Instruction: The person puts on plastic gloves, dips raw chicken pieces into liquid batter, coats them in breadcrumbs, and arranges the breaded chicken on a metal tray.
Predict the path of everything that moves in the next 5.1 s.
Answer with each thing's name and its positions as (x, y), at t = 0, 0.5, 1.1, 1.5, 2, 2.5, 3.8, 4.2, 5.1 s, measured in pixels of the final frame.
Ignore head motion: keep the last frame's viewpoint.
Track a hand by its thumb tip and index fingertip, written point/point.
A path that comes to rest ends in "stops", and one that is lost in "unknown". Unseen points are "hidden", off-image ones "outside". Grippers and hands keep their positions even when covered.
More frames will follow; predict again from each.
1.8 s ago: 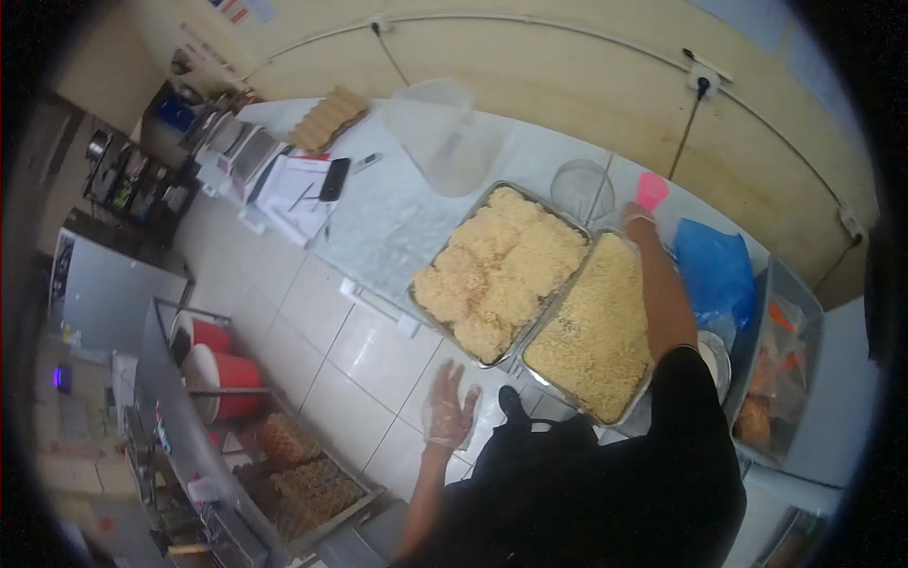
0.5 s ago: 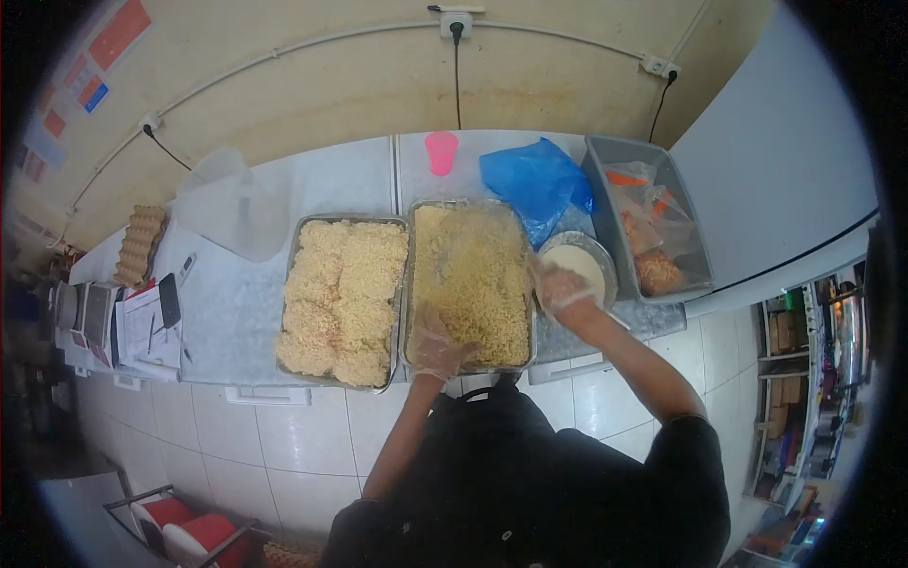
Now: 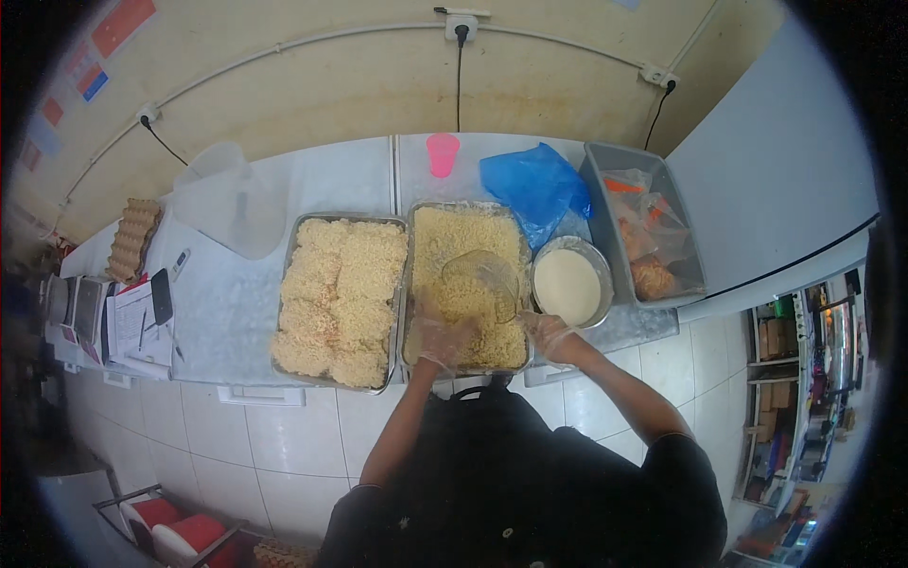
metal mesh strainer: (480, 287) (478, 275) (489, 260) (489, 260) (489, 260) (489, 260) (489, 260) (489, 260) (475, 259)
left hand: (474, 319)/(425, 289) (480, 279)/(469, 257) (473, 361)/(450, 315) (485, 358)/(475, 310) (468, 309)/(452, 262) (459, 338)/(455, 307) (452, 354)/(441, 338) (475, 326)/(470, 301) (414, 284)/(422, 280)
right hand: (528, 329)/(518, 321) (513, 311)/(504, 305) (492, 352)/(504, 306) (489, 344)/(494, 303) (499, 304)/(506, 263) (461, 333)/(473, 296) (492, 351)/(503, 340) (486, 317)/(484, 296) (501, 283)/(499, 284)

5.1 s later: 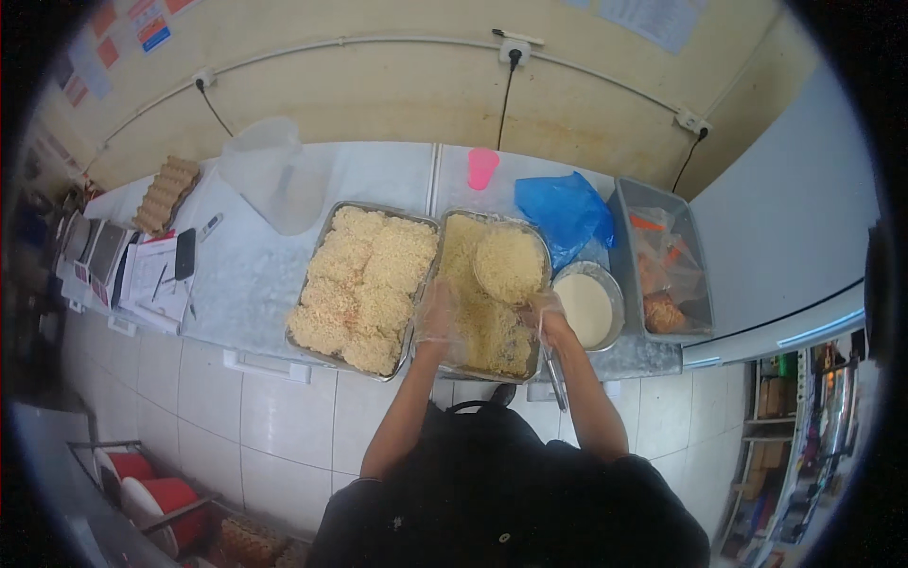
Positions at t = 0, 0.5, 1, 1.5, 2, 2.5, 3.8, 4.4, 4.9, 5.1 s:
metal mesh strainer: (509, 264) (501, 290) (502, 287) (494, 294) (497, 295) (513, 292) (499, 299) (506, 297) (516, 286) (515, 291)
left hand: (446, 280)/(453, 279) (450, 274)/(471, 277) (445, 280)/(465, 282) (445, 278)/(467, 280) (454, 282)/(462, 278) (478, 279)/(482, 272) (449, 282)/(467, 273) (451, 280)/(468, 271) (450, 281)/(467, 273) (458, 280)/(474, 270)
right hand: (527, 296)/(524, 298) (530, 329)/(529, 318) (530, 331)/(525, 323) (527, 326)/(522, 314) (529, 324)/(526, 310) (545, 314)/(541, 296) (536, 324)/(533, 305) (539, 319)/(536, 308) stops

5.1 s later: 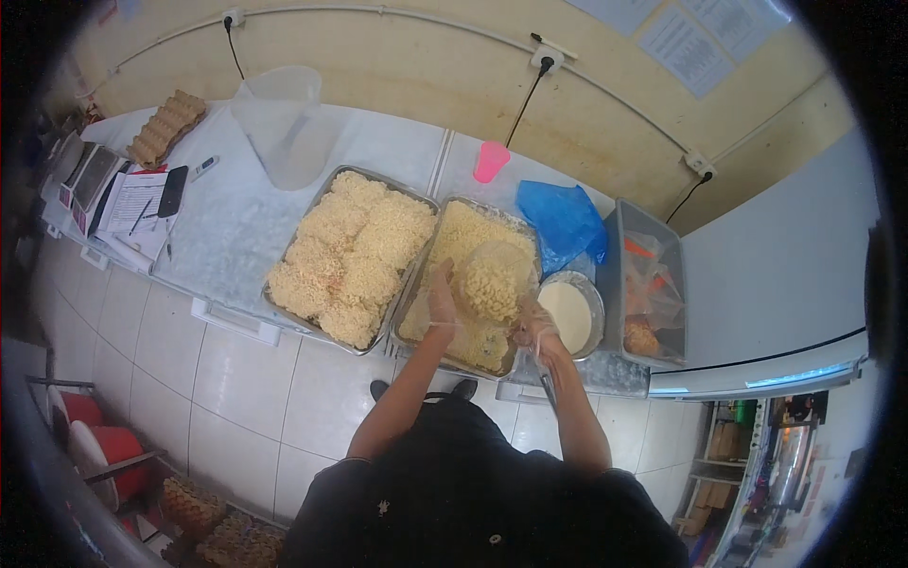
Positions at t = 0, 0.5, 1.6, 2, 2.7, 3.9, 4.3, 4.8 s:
metal mesh strainer: (497, 283) (484, 289) (480, 250) (466, 245) outside outside outside outside
left hand: (438, 265)/(453, 258) (431, 265)/(445, 256) (322, 483)/(316, 464) outside outside outside outside outside
right hand: (517, 321)/(513, 303) (518, 319)/(515, 299) (516, 273)/(511, 268) (505, 279)/(500, 276) outside outside outside outside

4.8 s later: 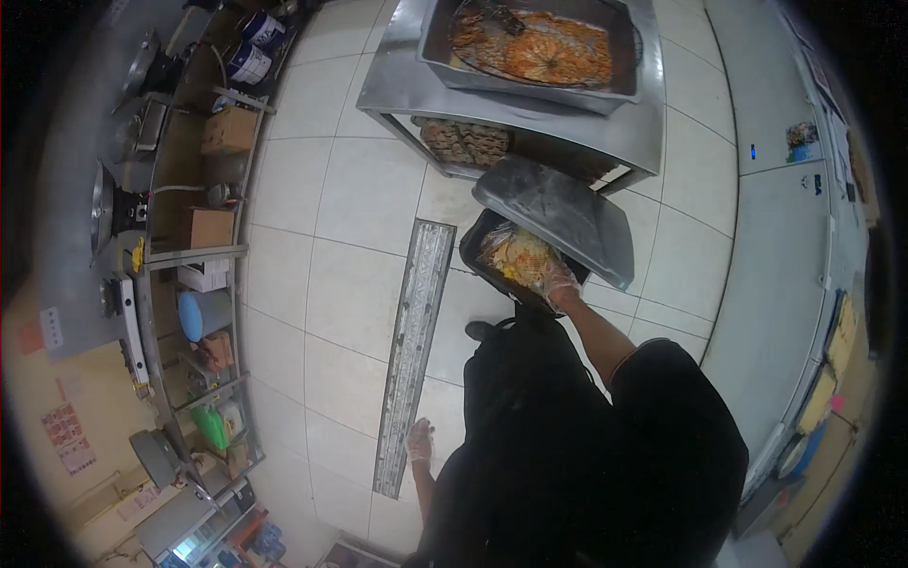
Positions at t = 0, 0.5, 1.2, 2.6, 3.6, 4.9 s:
metal mesh strainer: (522, 257) (609, 334) (733, 454) (777, 513) stops
clear plastic bag of raw chicken: (773, 506) (773, 506) (773, 506) (773, 506) (763, 499) (751, 507)
left hand: (424, 419)/(425, 417) (443, 428)/(444, 422) (571, 393)/(561, 386) (787, 495)/(789, 491) (780, 494)/(781, 489) (772, 506)/(770, 507)
right hand: (547, 273)/(549, 267) (613, 360)/(614, 369) (711, 474)/(707, 476) (768, 514)/(769, 514) (770, 498)/(770, 495) (766, 519)/(766, 516)

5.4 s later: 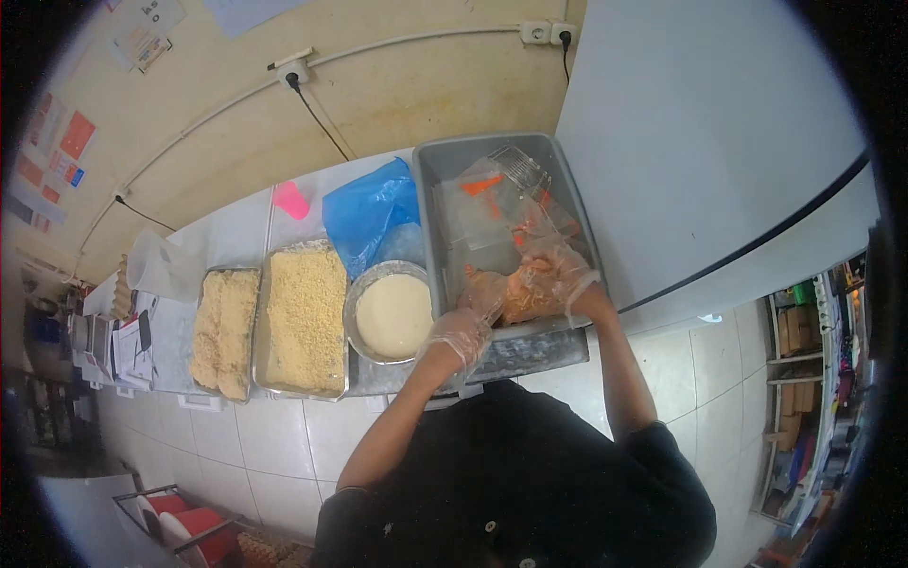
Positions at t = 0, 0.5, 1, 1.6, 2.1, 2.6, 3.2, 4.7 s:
chicken fillet piece: (522, 293) (504, 290) (404, 334) (400, 310) (425, 310) (363, 299) (340, 306) (316, 325)
clear plastic bag of raw chicken: (546, 281) (557, 275) (514, 294) stops
left hand: (483, 332)/(471, 336) (508, 294)/(506, 277) (402, 356)/(400, 347) (299, 375)/(298, 368) (316, 346)/(316, 345) (316, 331)/(317, 327) (308, 347)/(307, 343) (298, 351)/(289, 320)
right hand: (534, 276)/(533, 254) (532, 285)/(525, 253) (406, 323)/(419, 308) (392, 325)/(404, 324) (424, 292)/(438, 289) (378, 293)/(385, 287) (340, 298)/(351, 293) (325, 329)/(327, 310)

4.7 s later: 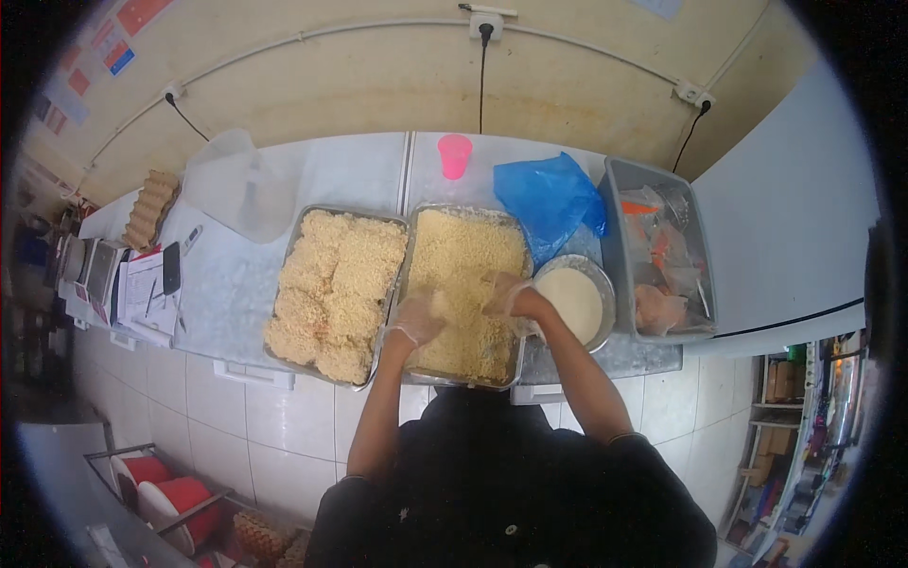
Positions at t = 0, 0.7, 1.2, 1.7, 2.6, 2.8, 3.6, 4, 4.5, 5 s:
chicken fillet piece: (465, 298) (447, 293) (457, 280) (455, 278) (458, 266) (463, 258) (323, 254) (364, 255) hidden hidden
clear plastic bag of raw chicken: (658, 308) (658, 308) (658, 308) (658, 308) (658, 308) (658, 308) (658, 308) (658, 308) (658, 308) (636, 306)
left hand: (446, 325)/(432, 287) (424, 337)/(415, 312) (433, 336)/(424, 314) (461, 344)/(455, 313) (445, 332)/(435, 333) (442, 343)/(434, 345) (379, 366)/(369, 359) (337, 357)/(325, 347) (319, 264)/(294, 253) (429, 243)/(410, 224)
right hand: (486, 306)/(485, 284) (461, 278)/(465, 271) (465, 275)/(468, 265) (480, 341)/(488, 306) (461, 261)/(462, 254) (457, 260)/(461, 248) (330, 247)/(322, 229) (373, 268)/(366, 255) (651, 274)/(651, 267) (650, 309)/(649, 304)

